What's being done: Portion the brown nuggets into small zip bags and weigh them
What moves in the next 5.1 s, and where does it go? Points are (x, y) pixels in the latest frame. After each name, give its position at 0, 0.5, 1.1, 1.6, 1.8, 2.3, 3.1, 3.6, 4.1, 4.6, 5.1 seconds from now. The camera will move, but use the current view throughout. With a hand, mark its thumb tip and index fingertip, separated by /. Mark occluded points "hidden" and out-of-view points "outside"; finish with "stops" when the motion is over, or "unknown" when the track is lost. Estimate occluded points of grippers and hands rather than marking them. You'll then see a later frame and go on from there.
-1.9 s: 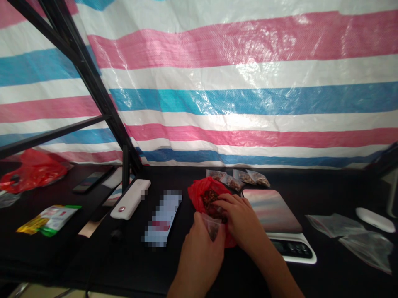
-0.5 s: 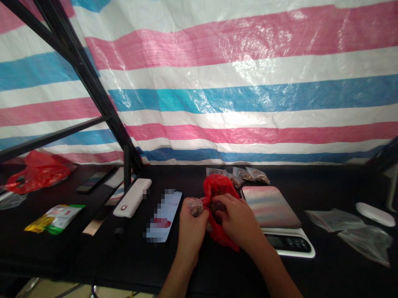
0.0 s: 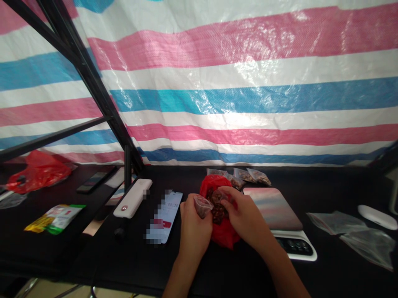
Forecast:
small clear zip bag: (201, 207) (209, 207) (196, 204) (218, 204) (239, 202) (268, 207) (268, 208) (268, 208) (271, 204) (239, 199) (236, 198)
small clear plastic scoop cup: (218, 197) (213, 196) (213, 202) hidden hidden hidden hidden hidden (219, 210) stops
left hand: (205, 209)/(204, 203) (212, 208)/(212, 201) (202, 199)/(194, 189) (223, 205)/(213, 186) (241, 214)/(228, 187) (228, 216)/(230, 216) (230, 207)/(231, 211) (227, 204)/(229, 209) (253, 220)/(259, 231) (243, 205)/(240, 200) (239, 208)/(235, 198)
right hand: (224, 200)/(216, 191) (223, 202)/(206, 196) (218, 201)/(211, 186) (233, 201)/(225, 205) (258, 192)/(254, 190) (282, 191)/(274, 182) (298, 190)/(288, 182) (293, 186)/(289, 181) (264, 194)/(265, 185) (239, 203)/(233, 190) (237, 201)/(232, 178)

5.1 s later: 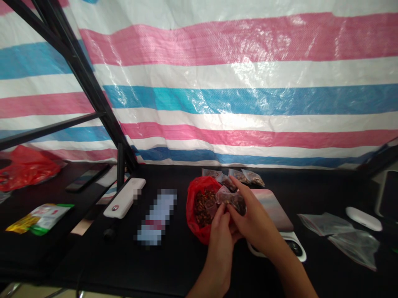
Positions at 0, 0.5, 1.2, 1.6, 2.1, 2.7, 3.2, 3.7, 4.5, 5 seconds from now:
small clear zip bag: (229, 199) (224, 196) (266, 202) (266, 209) (266, 209) (267, 205) (225, 200) (231, 207) (225, 207) (227, 207)
left hand: (232, 209)/(229, 199) (226, 204)/(216, 194) (230, 211)/(227, 196) (227, 213)/(232, 203) (232, 215)/(240, 207) (237, 215)/(245, 212) (219, 200)/(220, 194) (222, 198)/(223, 198) (216, 197)/(218, 197) (219, 198)/(221, 197)
right hand: (231, 202)/(226, 179) (229, 201)/(227, 179) (259, 200)/(253, 188) (287, 193)/(279, 185) (280, 195)/(273, 189) (259, 203)/(258, 195) (232, 202)/(231, 196) (239, 195)/(237, 200) (232, 194)/(229, 195) (231, 196)/(227, 199)

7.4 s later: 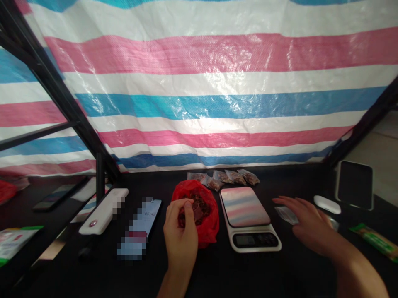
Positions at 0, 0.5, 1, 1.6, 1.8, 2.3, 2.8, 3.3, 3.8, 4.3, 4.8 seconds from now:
red plastic bag of brown nuggets: (196, 210) (196, 210) (196, 210) (196, 210) (182, 215) (190, 218) (196, 216) (192, 219) (191, 220) stops
small clear zip bag: hidden (276, 193) (192, 208) (162, 210) (173, 213) (177, 209) (178, 208) (172, 210) (168, 209) (174, 207) (184, 214)
small clear plastic scoop cup: (198, 213) hidden hidden (201, 210) (194, 208) (204, 204) (203, 203) (198, 215) (195, 216) (197, 203) (191, 206)
left hand: (189, 202)/(193, 204) (199, 206)/(203, 206) (205, 212)/(189, 192) (172, 206)/(166, 199) (178, 212)/(174, 207) (186, 211)/(184, 206) (188, 212)/(186, 205) (185, 208)/(178, 203) (182, 205)/(174, 200) (187, 203)/(181, 197) (184, 215)/(189, 202)

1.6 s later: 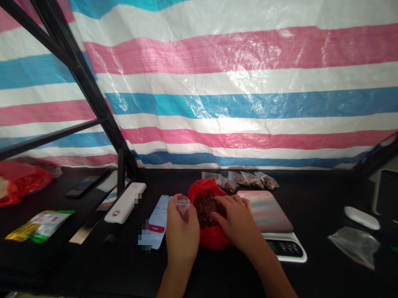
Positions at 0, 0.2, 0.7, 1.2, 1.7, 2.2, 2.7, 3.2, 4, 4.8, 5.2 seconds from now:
red plastic bag of brown nuggets: (209, 213) (209, 212) (215, 216) (218, 215) (213, 217) (212, 219) (214, 222) (214, 222) (214, 222) (210, 212) (207, 214)
small clear zip bag: (183, 206) (191, 210) (196, 206) (197, 205) (192, 206) (189, 205) (195, 204) (204, 212) (200, 211) (198, 219) (182, 217)
small clear plastic scoop cup: (217, 209) (210, 207) (220, 204) (219, 203) (213, 214) (211, 215) (215, 203) (209, 205) (205, 204) (215, 209) (219, 214)
left hand: (190, 203)/(184, 195) (195, 209)/(191, 204) (203, 209)/(202, 204) (206, 211)/(203, 203) (203, 206)/(195, 200) (200, 203)/(192, 197) (205, 201)/(199, 195) (201, 213)/(206, 200) (207, 207)/(207, 206) (205, 223)/(200, 219) (193, 212)/(183, 213)
right hand: (214, 209)/(211, 199) (211, 210)/(206, 198) (226, 209)/(215, 195) (227, 213)/(214, 197) (220, 224)/(205, 211) (216, 221)/(202, 211) (214, 207)/(208, 198) (217, 209)/(200, 198) (216, 205)/(199, 195) (226, 212)/(210, 205) (229, 219)/(214, 210)

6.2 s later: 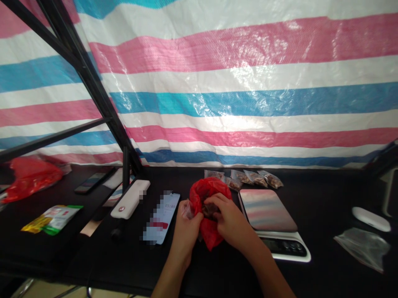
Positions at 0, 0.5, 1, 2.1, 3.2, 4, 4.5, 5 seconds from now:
small clear zip bag: (188, 212) (185, 207) (195, 210) (197, 209) (185, 224) (190, 222) (190, 213) (197, 210)
small clear plastic scoop cup: (210, 209) (210, 204) (205, 200) (202, 200) (220, 213) (217, 209) (213, 205) (202, 204)
left hand: (203, 212)/(197, 203) (201, 203)/(193, 201) (202, 204)/(201, 205) (202, 204)/(201, 194) (196, 214)/(185, 209) (199, 213)/(194, 207) (202, 210)/(198, 205) (207, 208)/(200, 200)
right hand: (220, 217)/(203, 206) (214, 211)/(204, 197) (214, 205)/(197, 194) (209, 201)/(196, 193) (230, 218)/(213, 210) (226, 216)/(209, 211) (218, 210)/(206, 201) (211, 207)/(195, 199)

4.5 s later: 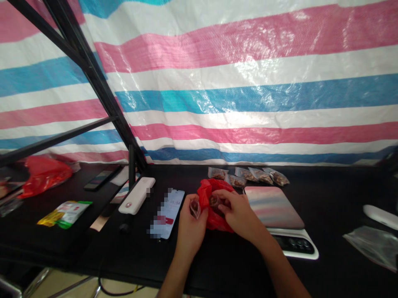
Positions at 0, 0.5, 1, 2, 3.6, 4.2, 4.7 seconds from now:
small clear zip bag: (195, 209) (202, 206) (202, 208) (210, 218) (206, 211) (196, 213) (195, 211)
small clear plastic scoop cup: (217, 201) (207, 200) (206, 199) hidden (211, 206) (225, 197) (216, 202)
left hand: (207, 206)/(202, 202) (212, 205)/(204, 197) (211, 203)/(207, 198) (217, 220)/(212, 215) (214, 208)/(210, 203) (201, 210)/(201, 206) (204, 207)/(203, 204)
right hand: (222, 207)/(210, 197) (215, 203)/(199, 195) (214, 204)/(196, 197) (242, 219)/(224, 213) (219, 207)/(200, 199) (232, 198)/(221, 191) (223, 205)/(211, 197)

